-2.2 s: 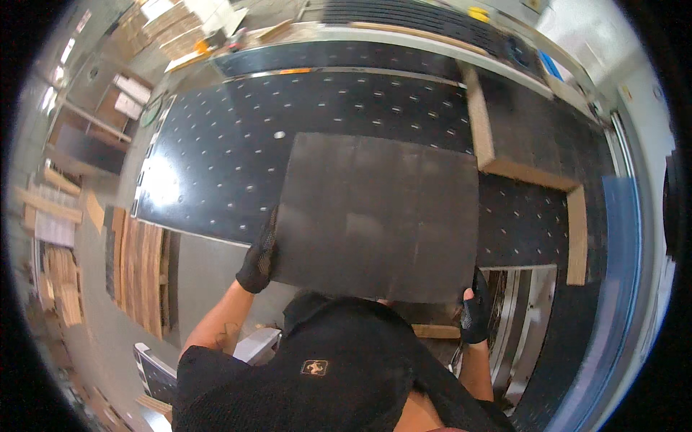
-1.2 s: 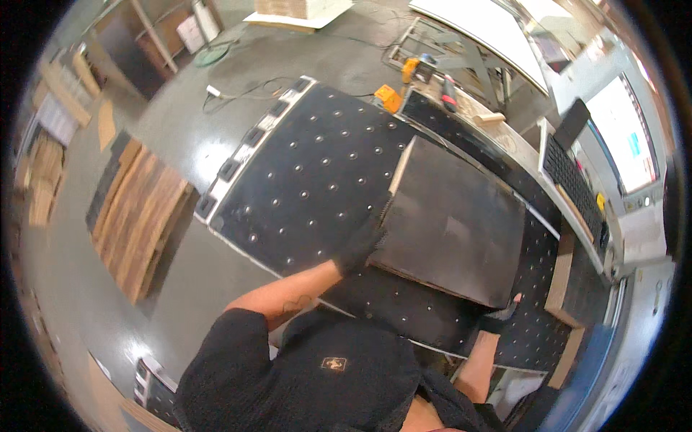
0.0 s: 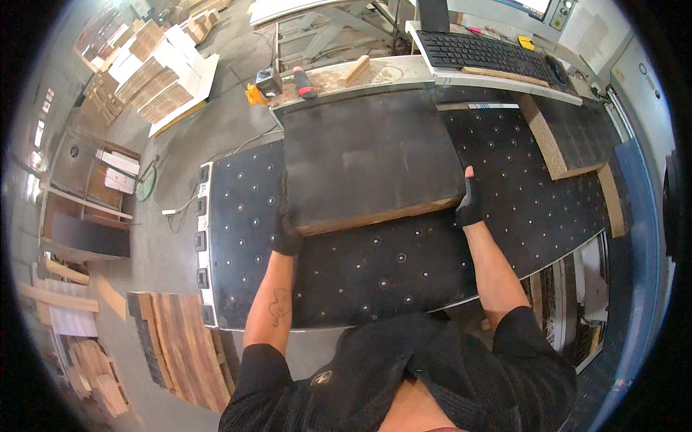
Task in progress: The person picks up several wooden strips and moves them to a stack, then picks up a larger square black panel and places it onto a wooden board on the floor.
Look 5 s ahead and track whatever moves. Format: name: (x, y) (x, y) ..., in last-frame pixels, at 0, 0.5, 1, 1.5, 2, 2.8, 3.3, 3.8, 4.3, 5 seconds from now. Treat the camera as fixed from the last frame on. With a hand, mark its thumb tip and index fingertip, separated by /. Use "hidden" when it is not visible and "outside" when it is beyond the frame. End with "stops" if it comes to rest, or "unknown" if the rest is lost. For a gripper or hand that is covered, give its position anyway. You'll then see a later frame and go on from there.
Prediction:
bunch of black laminated panels: (368, 160) (372, 157) (373, 160) (365, 165) (362, 165) (362, 156) (362, 160) (336, 278) (301, 308) (304, 308)
left hand: (295, 208)/(292, 186) (288, 195)/(282, 173) (288, 192)/(291, 172) (285, 192)/(283, 172) (272, 190)/(278, 172) (282, 185)/(286, 174) (283, 197)/(282, 184) (263, 329)/(252, 303) (233, 346)/(231, 322) (229, 324)/(249, 322)
right hand: (467, 167)/(454, 161) (482, 154)/(456, 146) (477, 156)/(448, 153) (473, 158)/(443, 152) (463, 159)/(435, 159) (448, 150)/(435, 148) (442, 166)/(431, 161) (437, 303)/(428, 286) (424, 325)/(405, 308) (408, 312)/(389, 302)

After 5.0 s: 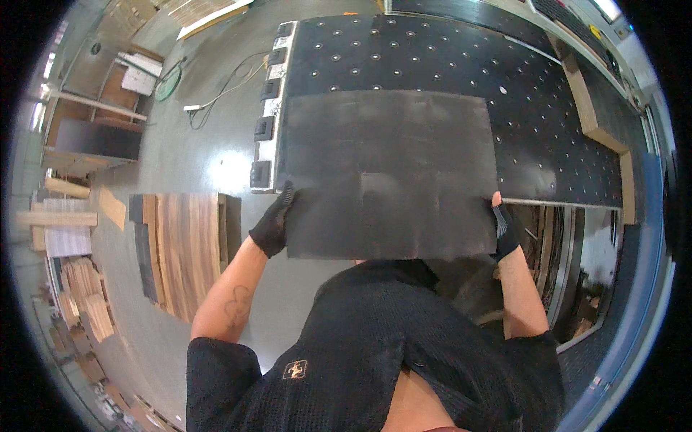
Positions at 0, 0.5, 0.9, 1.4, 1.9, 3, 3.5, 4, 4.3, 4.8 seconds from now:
bunch of black laminated panels: (389, 175) (368, 180) (223, 211) (138, 266) (120, 290) (118, 264) (139, 249) stops
left hand: (289, 186)/(313, 189) (295, 215)/(301, 200) (196, 268)/(203, 253) (151, 321)/(145, 309) (139, 333)/(138, 324) (127, 291)/(130, 287) (146, 277)/(148, 274) (152, 275)/(155, 273) (146, 271)/(149, 274) (146, 269)/(148, 268)
right hand: (502, 193)/(472, 188) (489, 187)/(459, 181) (345, 152)/(323, 164) (151, 196)/(160, 201) (111, 239)/(121, 243) (116, 238)/(125, 238) (140, 226)/(146, 228) (142, 228)/(147, 227) (141, 230)/(144, 224) (140, 233)/(150, 223)

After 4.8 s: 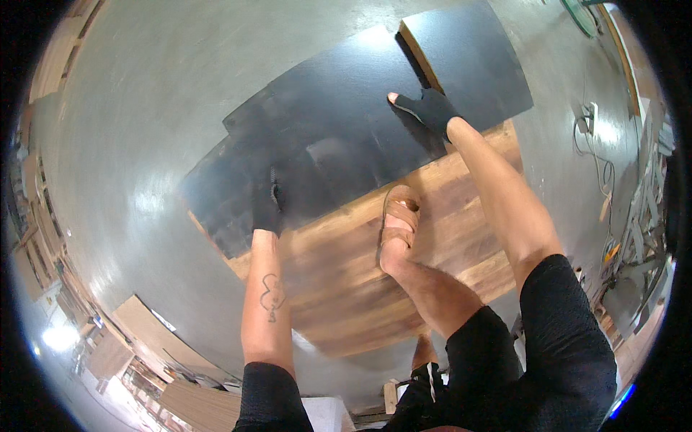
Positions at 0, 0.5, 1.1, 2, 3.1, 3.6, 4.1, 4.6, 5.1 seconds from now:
bunch of black laminated panels: (335, 124) (351, 125) (353, 121) (355, 118) (355, 118) (355, 118) hidden hidden hidden
left hand: (265, 173)/(273, 168) (248, 158)/(264, 162) (260, 154)/(278, 155) (294, 334)/(298, 327) (425, 400)/(424, 390) (533, 411)/(539, 401) (544, 431)/(545, 428) (542, 428)/(539, 427) (596, 381)/(599, 376)
right hand: (391, 100)/(419, 100) (421, 150)/(415, 153) (430, 140)/(424, 142) (477, 277)/(479, 265) (515, 395)/(511, 389) (527, 420)/(529, 408) outside outside outside

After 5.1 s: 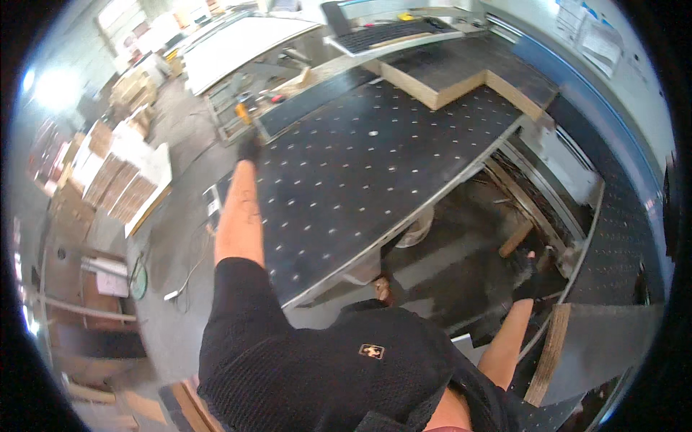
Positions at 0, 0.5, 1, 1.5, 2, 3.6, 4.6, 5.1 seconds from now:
yellow air blow gun: (243, 113) (233, 114) (270, 72) (417, 109) (366, 79) (547, 135) (361, 89) (225, 116)
left hand: (259, 129)/(257, 129) (236, 113)/(229, 114) (260, 95)/(256, 85) (373, 130)/(371, 115) (340, 96)/(327, 95) (478, 186)/(483, 171) (346, 131)/(348, 114) (224, 123)/(220, 123)
right hand: (543, 251)/(538, 245) (547, 237)/(538, 237) (530, 174)/(523, 178) (531, 167)/(521, 171) (527, 177)/(517, 180) (578, 143)/(573, 144) (439, 159)/(439, 140) (444, 159)/(444, 145)

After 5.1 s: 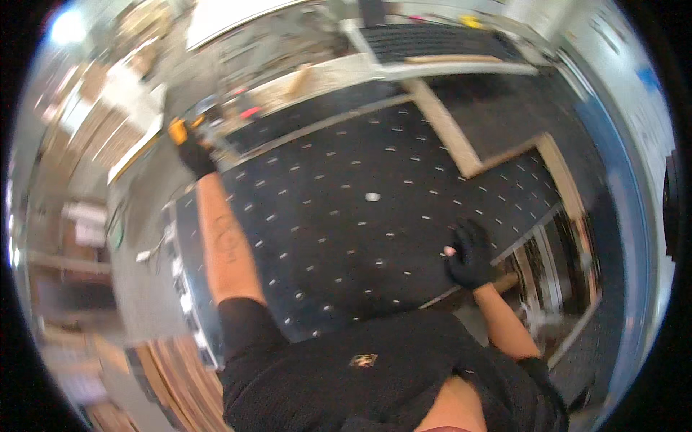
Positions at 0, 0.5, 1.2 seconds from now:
yellow air blow gun: (178, 131) (189, 127) (232, 125)
left hand: (185, 129)/(182, 125) (193, 122)/(186, 115) (369, 212)/(350, 193)
right hand: (450, 250)/(457, 230) (441, 251)/(451, 229) (557, 173)/(571, 159)

